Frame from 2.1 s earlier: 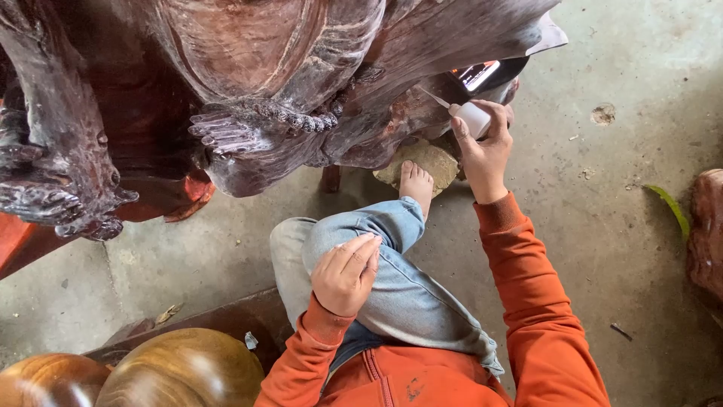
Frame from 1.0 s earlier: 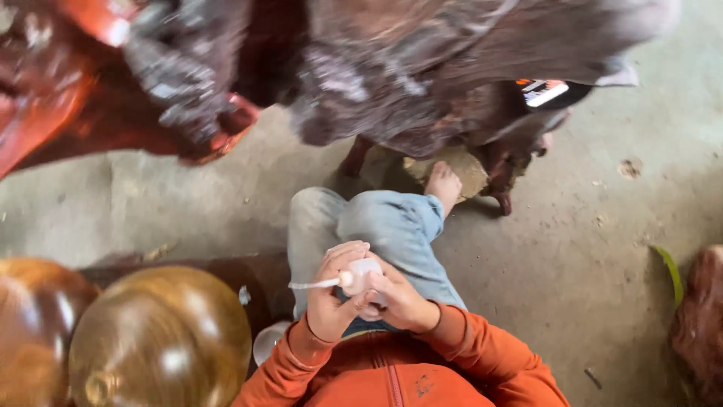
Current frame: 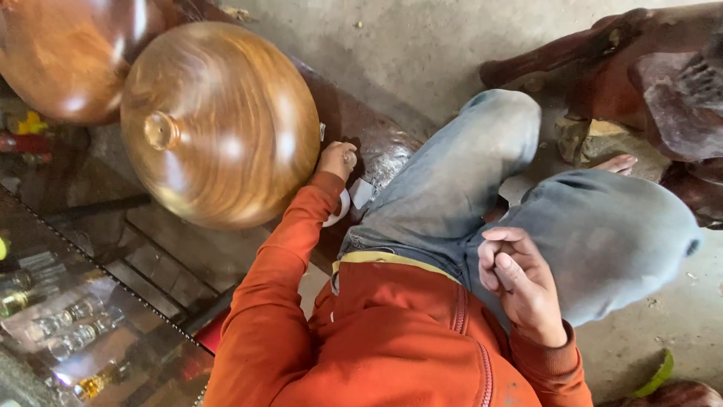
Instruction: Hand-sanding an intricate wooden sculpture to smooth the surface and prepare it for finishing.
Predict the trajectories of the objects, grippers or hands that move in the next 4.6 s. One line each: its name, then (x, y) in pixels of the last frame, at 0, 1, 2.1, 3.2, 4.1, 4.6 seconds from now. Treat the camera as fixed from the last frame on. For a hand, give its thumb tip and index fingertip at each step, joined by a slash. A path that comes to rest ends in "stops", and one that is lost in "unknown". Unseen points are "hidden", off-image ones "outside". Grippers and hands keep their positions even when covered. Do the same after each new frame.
small white glue bottle with thin nozzle: (349, 159) (374, 217) hidden hidden hidden hidden
folded blue-grey sandpaper piece: hidden hidden (627, 255) (693, 182) (707, 187) (643, 203)
worn greyish sandpaper scrap: (361, 193) (361, 193) (562, 202) (561, 219) (558, 217) hidden
left hand: (352, 144)/(352, 146) (277, 129)/(268, 121) (571, 233)/(588, 220) (607, 236)/(625, 233) (603, 233)/(621, 229) (632, 223)/(624, 190)
right hand: (503, 256)/(491, 232) (462, 271)/(449, 258) (600, 253)/(640, 241) (715, 185)/(709, 182) outside (666, 195)/(644, 206)

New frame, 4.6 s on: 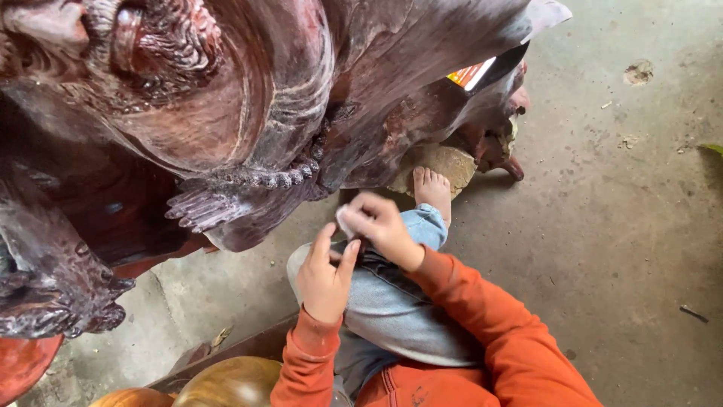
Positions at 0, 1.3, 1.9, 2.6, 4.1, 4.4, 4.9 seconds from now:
folded blue-grey sandpaper piece: (346, 219) (415, 127) (404, 117) (402, 126) (393, 122) (384, 131) (396, 118)
left hand: (351, 240)/(334, 225) (341, 244)/(347, 239) stops
right hand: (347, 201)/(351, 216) (405, 121)/(410, 119) (401, 105)/(403, 112) (416, 121)/(411, 116) (387, 114)/(389, 122) (382, 121)/(384, 135) (389, 111)/(390, 126)

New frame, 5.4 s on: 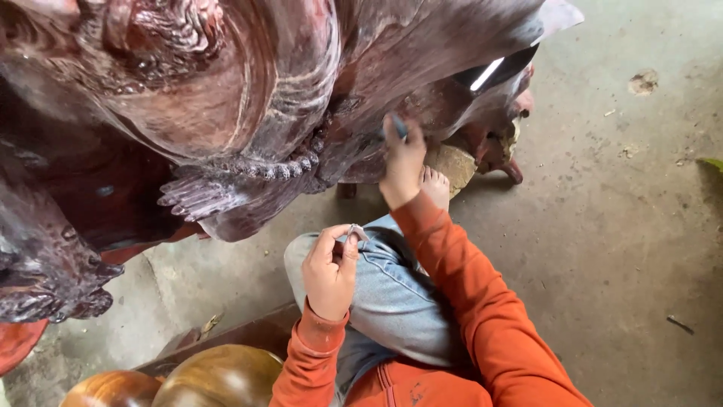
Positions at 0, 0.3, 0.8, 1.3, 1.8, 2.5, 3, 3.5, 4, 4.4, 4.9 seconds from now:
folded blue-grey sandpaper piece: (398, 128) (403, 124) (404, 127) (405, 115) (389, 132) (396, 127) (406, 118) (406, 120) (410, 104) (412, 117) (415, 123)
right hand: (395, 113)/(397, 130) (402, 106)/(402, 124) (399, 112)/(399, 127) (397, 107)/(398, 124) (387, 117)/(389, 135) (389, 111)/(392, 128) (403, 105)/(402, 123) (402, 105)/(405, 123) (416, 94)/(414, 97) (410, 112)/(411, 107) (415, 120)/(407, 107)

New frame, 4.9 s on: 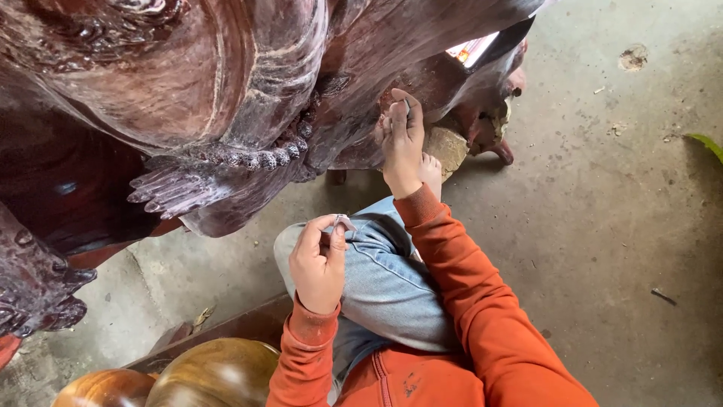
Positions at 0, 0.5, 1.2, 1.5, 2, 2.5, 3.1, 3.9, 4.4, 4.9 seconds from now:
folded blue-grey sandpaper piece: (404, 107) (398, 130) (395, 129) (396, 106) (395, 103) (393, 101) (391, 101) (380, 117) (374, 124) (374, 124)
right hand: (404, 104)/(396, 91) (406, 115)/(400, 92) (395, 112)/(401, 102) (399, 91)/(406, 84) (401, 85)/(404, 82) (401, 86)/(401, 83) (400, 85)/(401, 82) (386, 95)/(385, 95) (379, 100)/(380, 100) (379, 99)/(380, 103)

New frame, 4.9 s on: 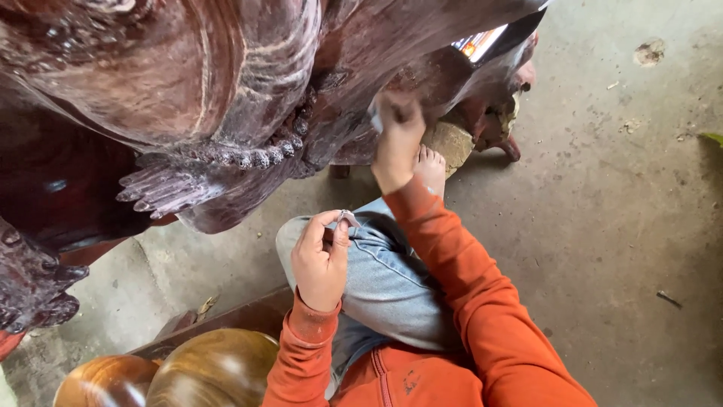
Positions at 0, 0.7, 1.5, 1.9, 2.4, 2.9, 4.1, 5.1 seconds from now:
small white glue bottle with thin nozzle: hidden hidden hidden hidden (300, 323) (300, 323) (315, 321) (400, 270)
folded blue-grey sandpaper piece: (376, 119) (383, 112) (377, 119) (379, 119) (374, 188) hidden (406, 202) hidden
worn greyish sandpaper scrap: (348, 217) (350, 217) (346, 218) (332, 225) (304, 280) (310, 351) hidden hidden
left hand: (344, 221)/(348, 218) (346, 223)/(347, 218) (340, 223)/(347, 220) (328, 228)/(335, 223) (300, 287)/(296, 268) (325, 344)/(333, 344) (314, 316)/(314, 313) (390, 300)/(360, 250)
right hand: (382, 93)/(383, 98) (387, 94)/(387, 93) (385, 96)/(386, 96) (378, 109)/(377, 95) (375, 177)/(366, 149) (364, 166)/(351, 161) (392, 196)/(390, 185) (413, 260)/(394, 245)

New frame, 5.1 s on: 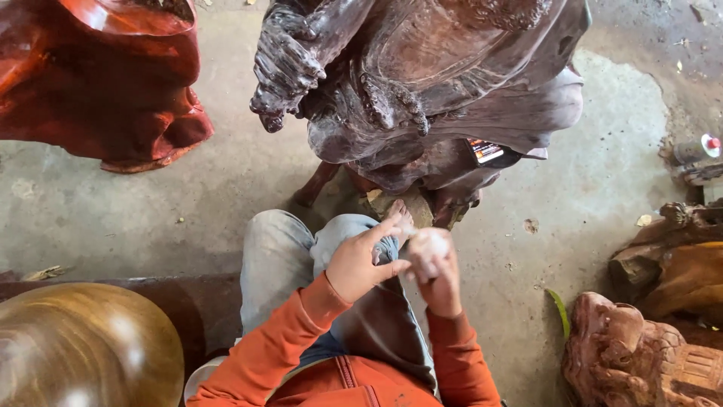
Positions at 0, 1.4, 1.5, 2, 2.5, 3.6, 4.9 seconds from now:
small white glue bottle with thin nozzle: (428, 246) (471, 185) (471, 185) (471, 187) (474, 185) (477, 184) (483, 184)
left hand: (408, 269)/(403, 223) (399, 261)/(410, 254) stops
right hand: (438, 243)/(424, 231) (470, 186)/(478, 177) (469, 187)/(477, 178) (471, 186)/(478, 177) (472, 184)/(480, 176) (478, 183)/(485, 176) (482, 182)/(489, 175)

